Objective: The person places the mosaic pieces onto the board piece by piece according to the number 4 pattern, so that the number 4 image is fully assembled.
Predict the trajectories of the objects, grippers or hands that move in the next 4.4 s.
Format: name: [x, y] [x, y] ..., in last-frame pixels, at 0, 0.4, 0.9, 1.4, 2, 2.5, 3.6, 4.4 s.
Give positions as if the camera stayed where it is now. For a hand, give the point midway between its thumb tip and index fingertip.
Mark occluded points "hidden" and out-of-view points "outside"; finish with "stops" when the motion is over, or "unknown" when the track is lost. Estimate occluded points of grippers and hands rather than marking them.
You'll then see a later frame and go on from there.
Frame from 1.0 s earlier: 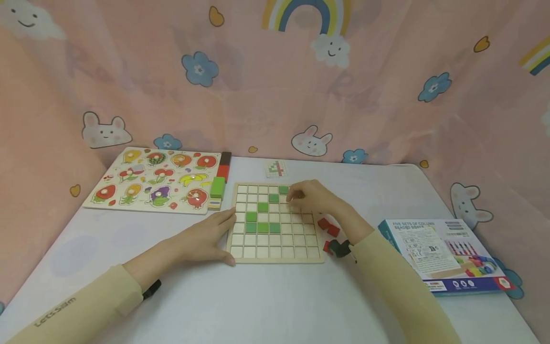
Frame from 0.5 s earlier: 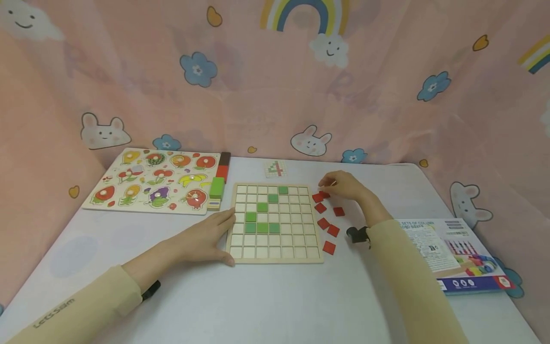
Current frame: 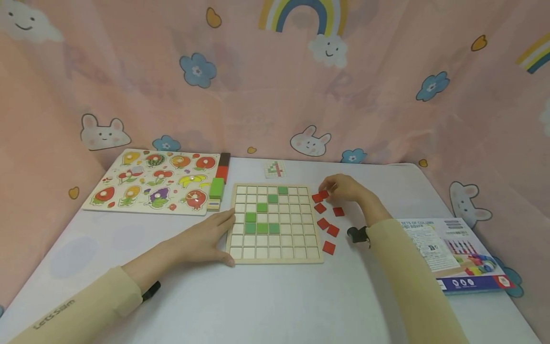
red square mosaic tile: [323, 194] [324, 193] [317, 184] [290, 193] [284, 198] stops
right hand: [325, 195] [325, 194] [317, 184] [289, 190] [284, 195] [283, 196] [320, 195] [322, 198]

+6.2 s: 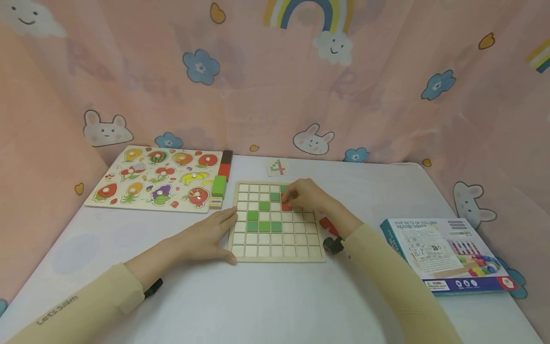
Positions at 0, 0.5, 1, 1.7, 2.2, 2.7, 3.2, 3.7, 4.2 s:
red square mosaic tile: [323, 207] [323, 207] [323, 207] [322, 206] [322, 200] [300, 204] [288, 213] stops
right hand: [287, 204] [302, 195] [322, 200] [325, 207] [323, 199] [300, 203] [289, 211] [289, 214] [305, 202]

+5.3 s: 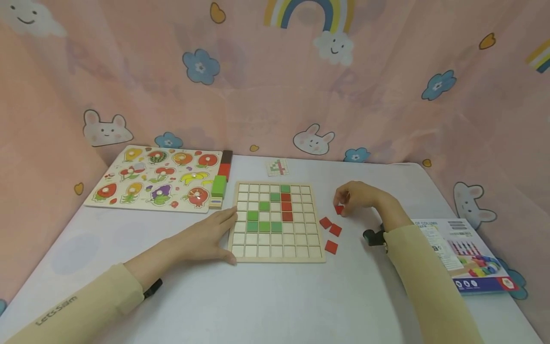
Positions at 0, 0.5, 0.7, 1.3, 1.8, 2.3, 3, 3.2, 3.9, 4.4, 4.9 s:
red square mosaic tile: [339, 209] [338, 205] [334, 201] [302, 210] [288, 223] stops
red square mosaic tile: [326, 223] [326, 223] [326, 223] [326, 223] [326, 223] [326, 223] [326, 223] [326, 223] [325, 221] [326, 218] [314, 211]
right hand: [341, 211] [339, 204] [335, 200] [302, 209] [289, 223] [288, 225] [312, 211] [322, 211] [326, 223] [328, 217] [313, 211]

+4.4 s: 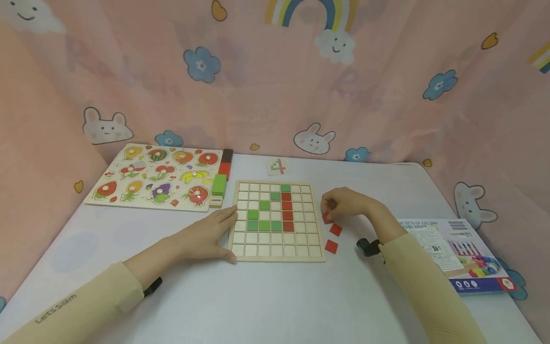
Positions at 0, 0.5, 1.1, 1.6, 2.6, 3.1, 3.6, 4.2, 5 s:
red square mosaic tile: [327, 218] [314, 211] [292, 231] [289, 237] stops
red square mosaic tile: [335, 229] [335, 229] [335, 229] [335, 229] [335, 229] [335, 229] [335, 226] [317, 219] [292, 245]
right hand: [328, 217] [313, 211] [291, 229] [289, 236] [329, 218] [337, 229] [339, 228] [318, 217] [290, 244]

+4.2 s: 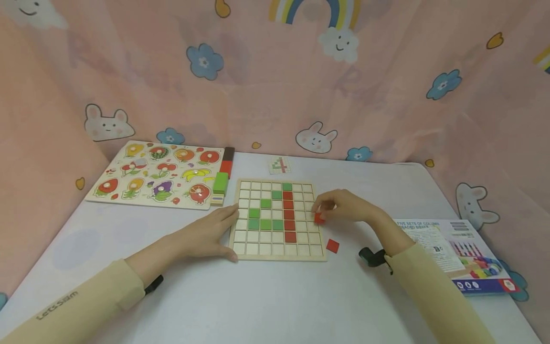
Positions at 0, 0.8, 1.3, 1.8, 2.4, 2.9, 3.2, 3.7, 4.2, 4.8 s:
red square mosaic tile: [319, 219] [293, 245] [292, 250] stops
red square mosaic tile: [333, 246] [333, 246] [333, 246] [333, 246] [333, 246] [333, 246] [332, 246] [330, 235] [328, 233] hidden
right hand: [319, 217] [291, 243] [291, 249] [289, 249] [318, 231] [334, 243] [334, 246] [336, 238] [330, 236] unknown

